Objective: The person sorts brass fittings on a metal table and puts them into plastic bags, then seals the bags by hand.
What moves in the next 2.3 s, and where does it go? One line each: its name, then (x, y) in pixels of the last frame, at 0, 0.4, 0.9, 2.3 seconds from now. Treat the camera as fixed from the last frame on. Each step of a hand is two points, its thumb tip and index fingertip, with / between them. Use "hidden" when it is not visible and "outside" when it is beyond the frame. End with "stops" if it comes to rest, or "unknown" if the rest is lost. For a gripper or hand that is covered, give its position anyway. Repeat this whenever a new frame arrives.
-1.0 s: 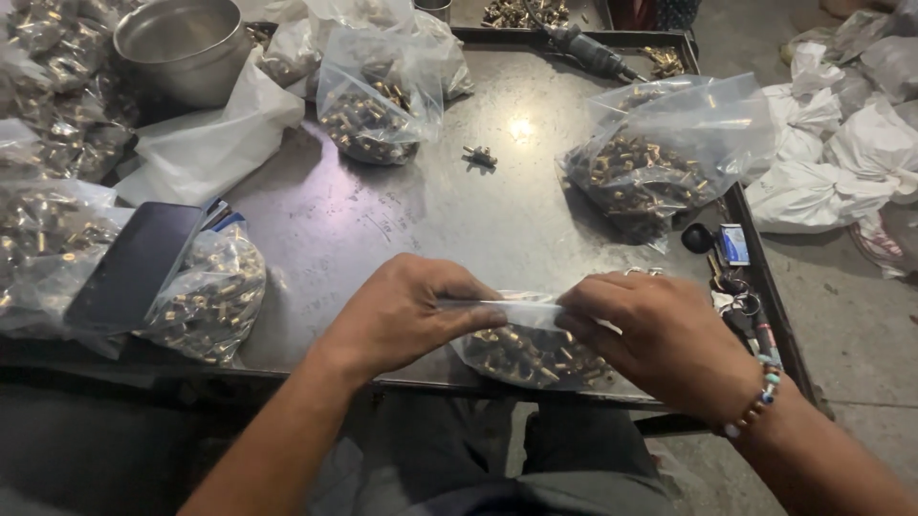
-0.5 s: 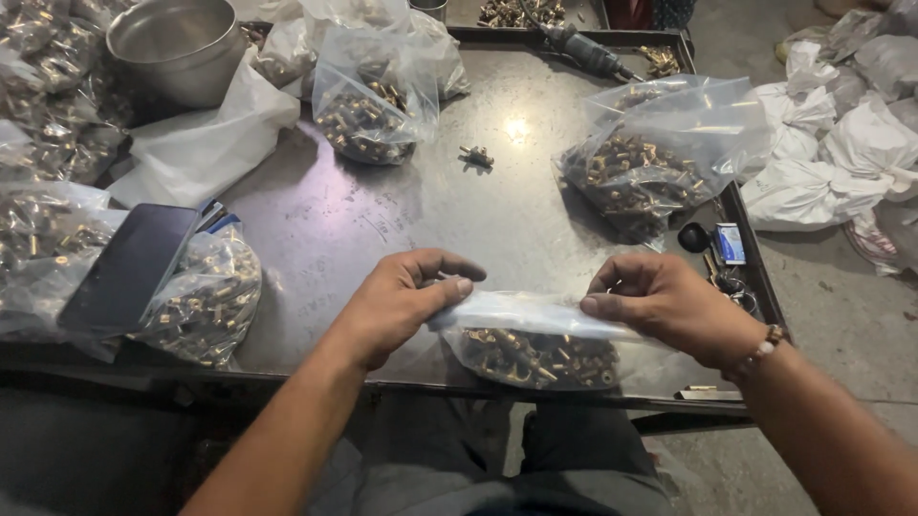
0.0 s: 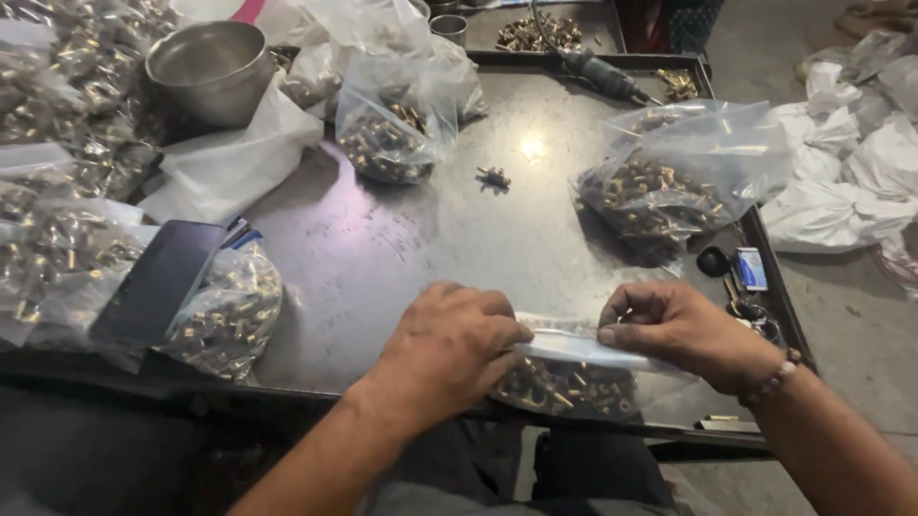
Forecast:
clear plastic bag of brass fittings: (565, 373) (545, 371) (558, 359) (555, 367)
left hand: (522, 362)/(523, 340) (521, 338)/(519, 340) (320, 232)/(344, 220) (245, 230)/(242, 200)
right hand: (607, 336)/(608, 339) (571, 373)/(573, 350) (562, 356)/(572, 352) (583, 372)/(574, 357)

